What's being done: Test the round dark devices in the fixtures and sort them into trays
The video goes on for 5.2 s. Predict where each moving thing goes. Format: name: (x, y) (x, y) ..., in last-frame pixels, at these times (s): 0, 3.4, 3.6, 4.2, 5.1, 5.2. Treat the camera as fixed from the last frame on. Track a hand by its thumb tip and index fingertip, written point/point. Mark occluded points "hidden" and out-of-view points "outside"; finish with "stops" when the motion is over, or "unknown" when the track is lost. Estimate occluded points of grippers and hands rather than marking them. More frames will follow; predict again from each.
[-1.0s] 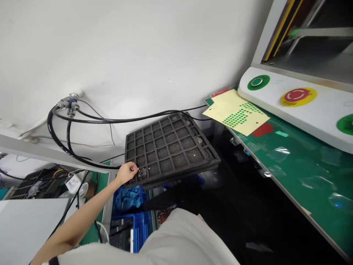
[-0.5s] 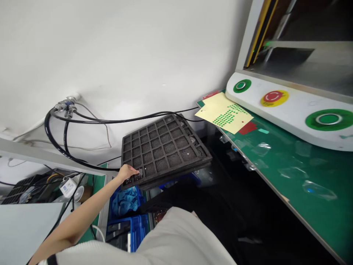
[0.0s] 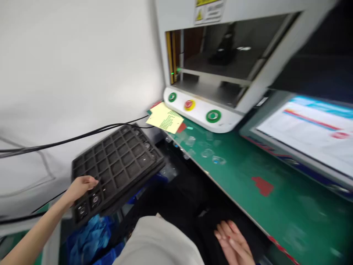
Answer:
round dark device: (82, 211) hidden hidden hidden (264, 232) (261, 232)
round dark device: (95, 199) hidden (107, 182) (249, 176) (254, 167) (254, 167)

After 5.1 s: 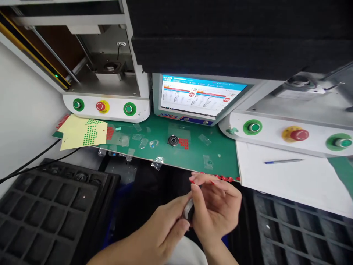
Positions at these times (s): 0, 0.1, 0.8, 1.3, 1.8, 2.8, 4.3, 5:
round dark device: (188, 209) (187, 210) (185, 203) (194, 205) (199, 208) (182, 190) (201, 212) (207, 228)
left hand: (194, 220)/(207, 204) (193, 219)/(206, 209) (183, 223)/(185, 184) (186, 224)/(195, 187) (190, 229)/(201, 190) (174, 185)/(193, 179) (205, 223)/(211, 220) (209, 236)/(214, 235)
right hand: (194, 184)/(212, 183) (196, 189)/(217, 191) (206, 200)/(225, 202) (207, 210)/(215, 207) (209, 210)/(219, 205) (214, 193)/(214, 186) (206, 207)/(212, 209) (212, 214)/(212, 203)

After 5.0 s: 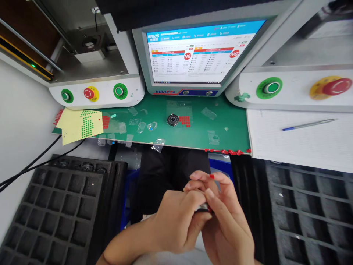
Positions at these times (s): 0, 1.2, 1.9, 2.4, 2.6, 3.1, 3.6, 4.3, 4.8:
round dark device: (203, 208) (164, 156) (161, 110) (161, 111) stops
round dark device: (173, 119) (173, 119) (173, 119) (172, 118) (174, 118) (200, 176) (199, 224) (200, 205) (204, 204)
left hand: (209, 214)/(216, 211) (160, 145)/(162, 161) (161, 111)/(160, 110) (173, 124)/(179, 114) (177, 125)/(179, 115) (202, 184)/(206, 166) outside/(194, 202) (202, 220)/(204, 192) (205, 217)/(213, 193)
right hand: (212, 191)/(213, 180) (240, 154)/(231, 160) (249, 140)/(237, 151) (257, 144)/(241, 157) (250, 158)/(238, 168) (203, 174)/(221, 160) (201, 231)/(198, 224) (219, 211)/(222, 223) (214, 213)/(218, 223)

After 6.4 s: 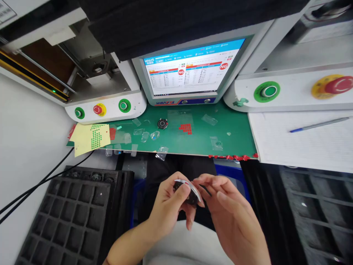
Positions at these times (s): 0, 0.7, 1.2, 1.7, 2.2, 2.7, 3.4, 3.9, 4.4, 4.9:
round dark device: (186, 191) (199, 201) (203, 205) (210, 208) (206, 212) (212, 234) (213, 247) (213, 250) (208, 225) (220, 179)
left hand: (187, 184)/(191, 195) (204, 207)/(215, 203) (205, 208)/(215, 204) (216, 217)/(225, 212) (198, 188)/(211, 210) (203, 195)/(226, 228) (207, 211)/(227, 244) (205, 216)/(225, 249) (201, 191)/(218, 229) (176, 136)/(176, 135)
right hand: (216, 189)/(211, 188) (203, 196)/(194, 187) (212, 201)/(194, 193) (222, 201)/(202, 195) (204, 223)/(231, 221) unknown

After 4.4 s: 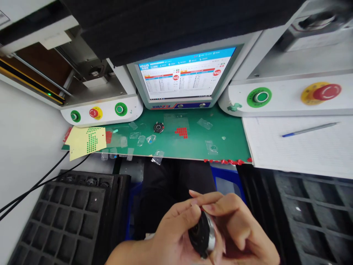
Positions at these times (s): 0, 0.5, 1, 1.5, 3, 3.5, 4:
round dark device: (159, 127) (159, 127) (157, 126) (155, 124) (170, 130) stops
round dark device: (202, 233) (215, 185) (212, 181) (224, 182) (195, 128) stops
round dark device: (95, 73) hidden hidden hidden hidden hidden (88, 74)
round dark device: (317, 22) (317, 22) (317, 22) (317, 22) hidden hidden (284, 115)
left hand: (193, 199)/(210, 240) (172, 141)/(172, 139) (161, 125)/(155, 124) (161, 119)/(160, 121) unknown
right hand: (197, 255)/(229, 251) (217, 186)/(243, 190) (216, 181)/(236, 181) (228, 188)/(252, 192) unknown

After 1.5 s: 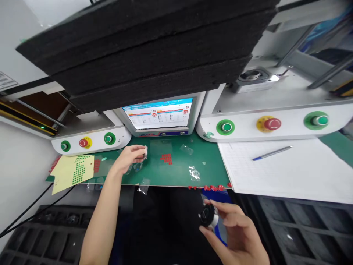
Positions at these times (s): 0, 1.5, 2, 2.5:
round dark device: (143, 153) (160, 157) stops
round dark device: (208, 215) (182, 154) stops
round dark device: (251, 75) hidden hidden (249, 144)

